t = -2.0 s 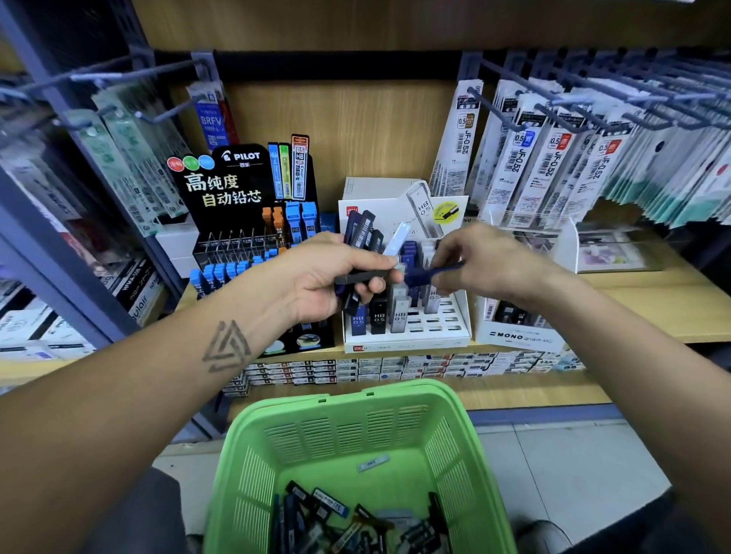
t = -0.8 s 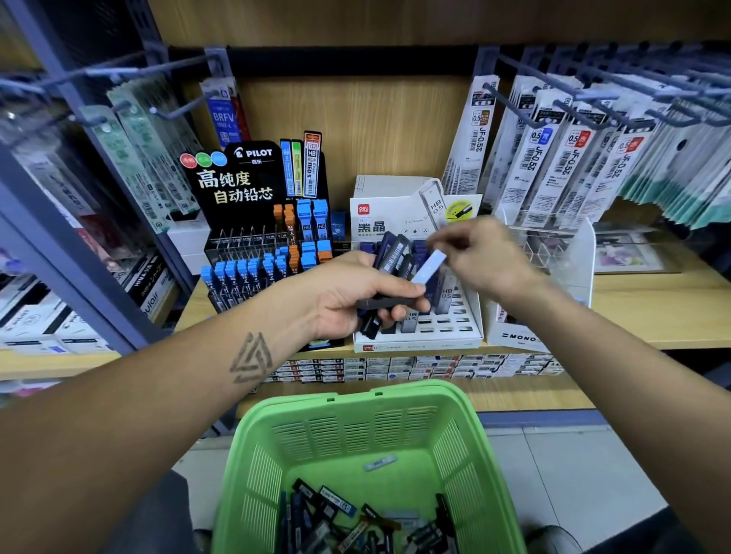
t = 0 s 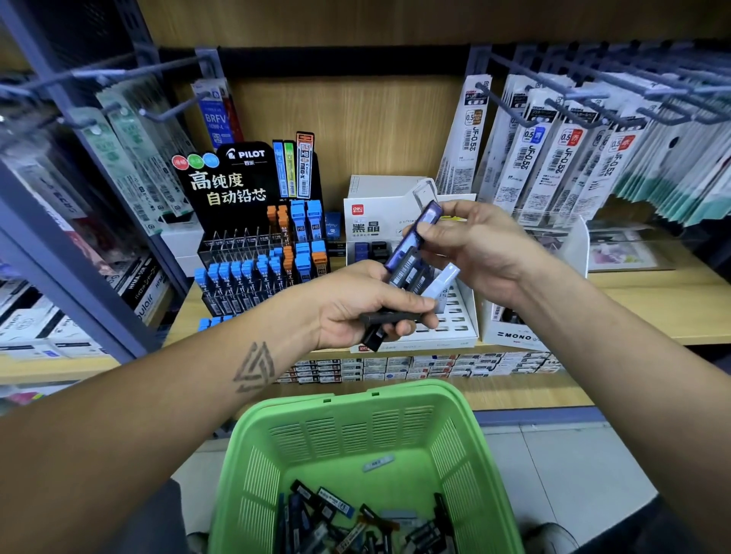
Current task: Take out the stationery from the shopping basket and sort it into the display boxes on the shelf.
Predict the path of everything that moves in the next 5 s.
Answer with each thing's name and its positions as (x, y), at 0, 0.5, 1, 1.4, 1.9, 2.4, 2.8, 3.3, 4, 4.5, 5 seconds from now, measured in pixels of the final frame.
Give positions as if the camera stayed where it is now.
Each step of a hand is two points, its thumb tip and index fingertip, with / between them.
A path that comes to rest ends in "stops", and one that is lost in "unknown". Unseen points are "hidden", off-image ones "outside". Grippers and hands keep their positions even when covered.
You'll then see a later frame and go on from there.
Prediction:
bunch of dark pencil lead cases: (400, 297) (370, 270) (373, 272) (375, 278) (371, 274) (353, 247) (309, 218) (359, 254) (387, 255) stops
dark blue HB lead case: (415, 236) (428, 257) (433, 292) (426, 300) stops
black HB lead case: hidden hidden hidden hidden hidden (367, 282) (380, 259) (411, 255) (482, 239) (457, 256) (455, 251)
pale blue lead case: (440, 282) (409, 250) (409, 252) (410, 256) (395, 239) (365, 213) (316, 187) (381, 223) (418, 230) (430, 238) (429, 238)
left hand: (430, 312)/(432, 313) (403, 280)/(405, 275) (407, 281)/(403, 271) (409, 286)/(408, 281) (404, 267)/(401, 264) (380, 232)/(381, 232) (338, 210)/(340, 207) (384, 248)/(393, 244) (417, 249)/(427, 253) (422, 256)/(429, 262) (416, 255)/(420, 256)
right hand: (418, 231)/(417, 221) (430, 238)/(430, 248) (436, 277)/(428, 267) (426, 286)/(415, 281) (428, 271)/(417, 266) (363, 297)/(374, 284) (406, 292)/(402, 282) (418, 244)/(415, 228) (487, 234)/(480, 225) (470, 254)/(450, 246) (470, 243)/(456, 239)

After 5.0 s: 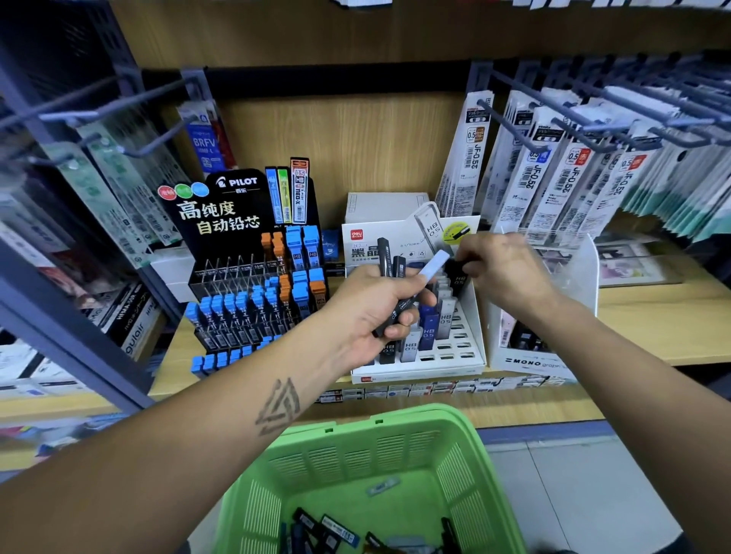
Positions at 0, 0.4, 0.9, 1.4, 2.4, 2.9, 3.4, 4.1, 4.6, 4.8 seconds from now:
bunch of dark pencil lead cases: (393, 286) (385, 287) (444, 342) (526, 336) (552, 340) (531, 326) (508, 311) (490, 273) (494, 277) (488, 276)
pale blue lead case: (433, 266) (433, 269) (518, 311) (580, 300) (584, 338) hidden hidden (590, 344) stops
slim black lead case: hidden hidden hidden hidden (567, 350) (558, 333) (544, 336) (568, 306) (536, 281) (525, 293)
slim black lead case: hidden hidden hidden hidden (554, 335) (538, 325) (522, 310) (502, 274) (506, 279) (500, 279)
slim black lead case: hidden hidden hidden hidden (536, 327) (517, 317) (499, 306) (479, 270) stops
left hand: (420, 285)/(424, 284) (415, 282)/(417, 286) (473, 315)/(486, 329) (549, 347)/(567, 343) (571, 369)/(572, 353) (549, 351)/(545, 339) (526, 340)/(524, 324) (513, 289)/(502, 294) (513, 296)/(505, 302) (509, 295)/(495, 298)
right hand: (475, 265)/(459, 261) (452, 282)/(429, 247) (517, 313)/(499, 281) (579, 289)/(590, 280) (593, 318)/(585, 319) (575, 337)/(569, 314) (557, 356)/(555, 332) (570, 288)/(569, 278) (545, 270)/(542, 259) (533, 274)/(527, 264)

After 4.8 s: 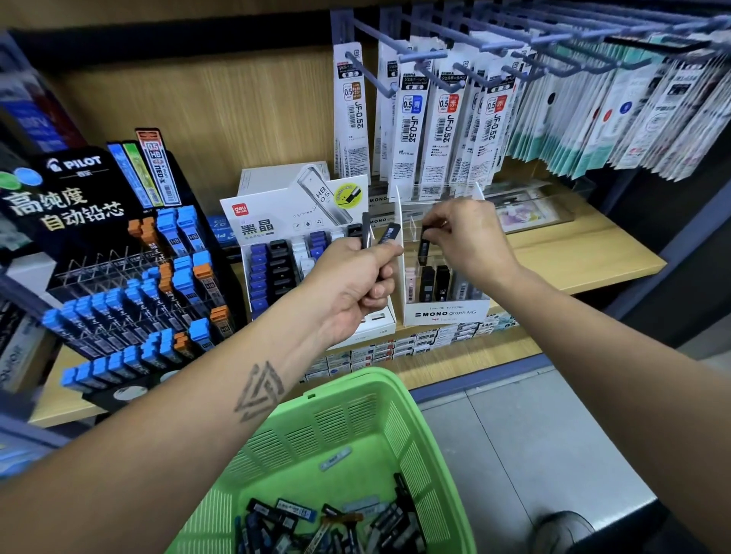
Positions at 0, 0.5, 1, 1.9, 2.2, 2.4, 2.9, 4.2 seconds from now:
slim black lead case: (388, 235) (397, 245) (410, 252) (430, 225) (426, 242) (421, 245) hidden hidden
slim black lead case: (365, 231) (374, 242) (362, 233) (370, 263) (383, 258) (393, 249) (403, 255) (424, 240)
left hand: (395, 249)/(390, 256) (404, 262)/(396, 264) (389, 257)/(394, 251) (388, 237)/(394, 259) (386, 258)/(387, 264) (395, 263)/(393, 262) (390, 260)/(393, 257) (402, 305)/(415, 272)
right hand: (427, 227)/(420, 218) (408, 228)/(406, 229) (425, 265)/(420, 243) (433, 216)/(427, 201) (428, 234)/(427, 221) (432, 234)/(424, 218) (419, 260)/(418, 248) (430, 237)/(427, 220)

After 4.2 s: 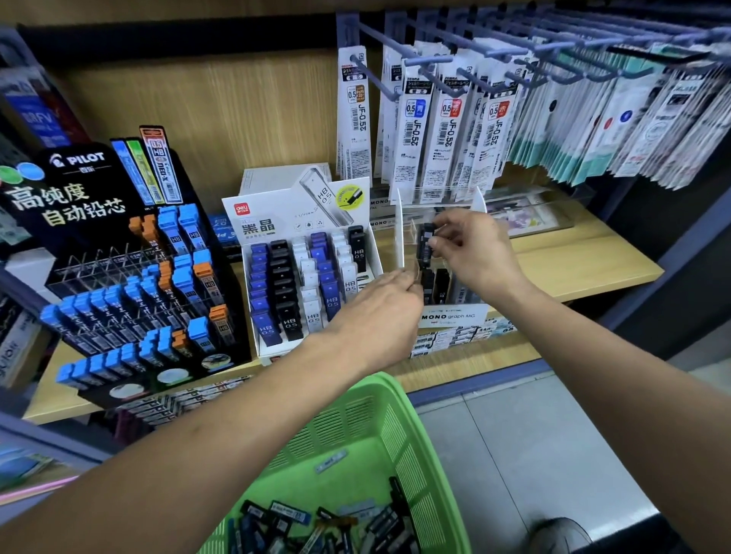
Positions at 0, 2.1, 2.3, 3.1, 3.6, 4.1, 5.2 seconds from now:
bunch of assorted pencil lead cases: hidden outside (322, 542) (289, 527) (269, 526) (261, 503) (226, 371)
slim black lead case: hidden hidden hidden hidden (312, 514) (307, 484) (281, 372)

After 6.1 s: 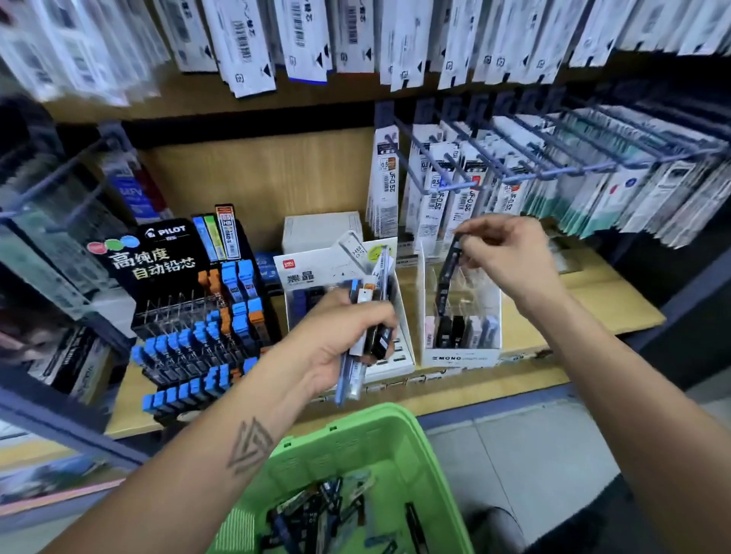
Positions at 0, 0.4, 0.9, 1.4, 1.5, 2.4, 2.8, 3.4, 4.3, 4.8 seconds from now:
bunch of assorted pencil lead cases: (363, 329) (386, 335) (387, 342) (380, 347) (379, 348) (275, 298) (194, 323) (111, 352) (130, 344) (171, 315)
slim black lead case: (451, 260) (455, 286) (445, 297) hidden hidden hidden hidden hidden hidden hidden
blue-capped Pilot lead case: hidden hidden hidden (404, 303) (403, 305) (348, 318) (277, 330) (211, 344) (213, 354) hidden
slim black lead case: hidden hidden hidden hidden hidden (291, 304) (208, 330) (122, 363) (141, 356) (211, 324)
left hand: (393, 327)/(390, 316) (417, 337)/(407, 327) (420, 344)/(410, 331) (409, 351)/(410, 341) (405, 351)/(406, 339) (304, 290)/(305, 279) (226, 313)/(219, 293) (137, 348)/(141, 326) (161, 336)/(161, 328) (204, 300)/(199, 299)
right hand: (466, 244)/(456, 235) (468, 274)/(459, 263) (456, 287)/(447, 281) (396, 297)/(409, 292) (397, 303)/(405, 287) (352, 314)/(352, 312) (294, 317)/(277, 313) (214, 335)/(212, 326) (232, 354)/(211, 357) (206, 343)/(221, 320)

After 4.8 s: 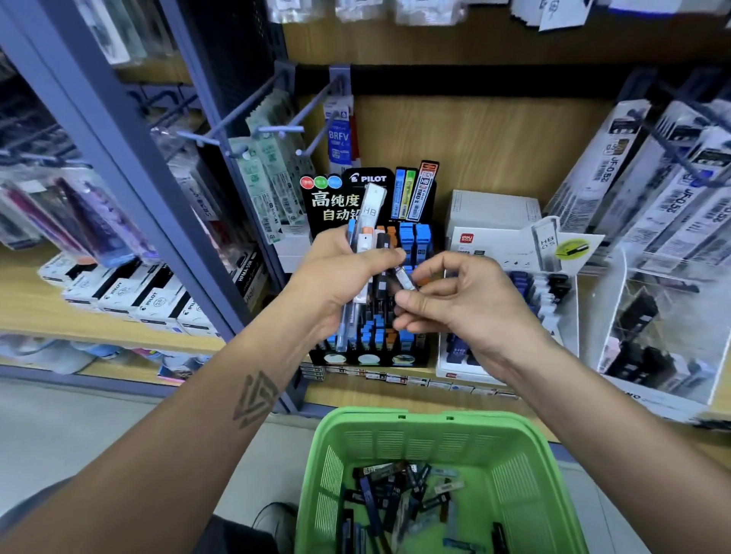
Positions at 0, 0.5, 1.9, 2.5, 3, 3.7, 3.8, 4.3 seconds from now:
bunch of assorted pencil lead cases: (361, 263) (406, 284) (550, 335) (580, 378) (585, 385) (565, 377) (563, 374) (567, 365)
slim black lead case: (402, 282) (470, 268) (694, 340) (665, 373) hidden hidden hidden hidden
slim black lead case: hidden hidden (566, 350) (602, 388) (610, 392) (620, 368) (620, 370) (629, 356)
left hand: (400, 256)/(396, 253) (454, 271)/(451, 273) (602, 348)/(583, 339) (647, 388)/(611, 372) (660, 392)/(614, 380) (619, 373)/(599, 370) (613, 375)/(593, 369) (612, 354)/(602, 357)
right hand: (398, 299)/(409, 280) (477, 275)/(487, 253) (712, 335)/(700, 320) (674, 362)/(663, 349) (663, 353)/(651, 347) (648, 364)/(644, 351) (647, 367)/(637, 350) (641, 356)/(641, 335)

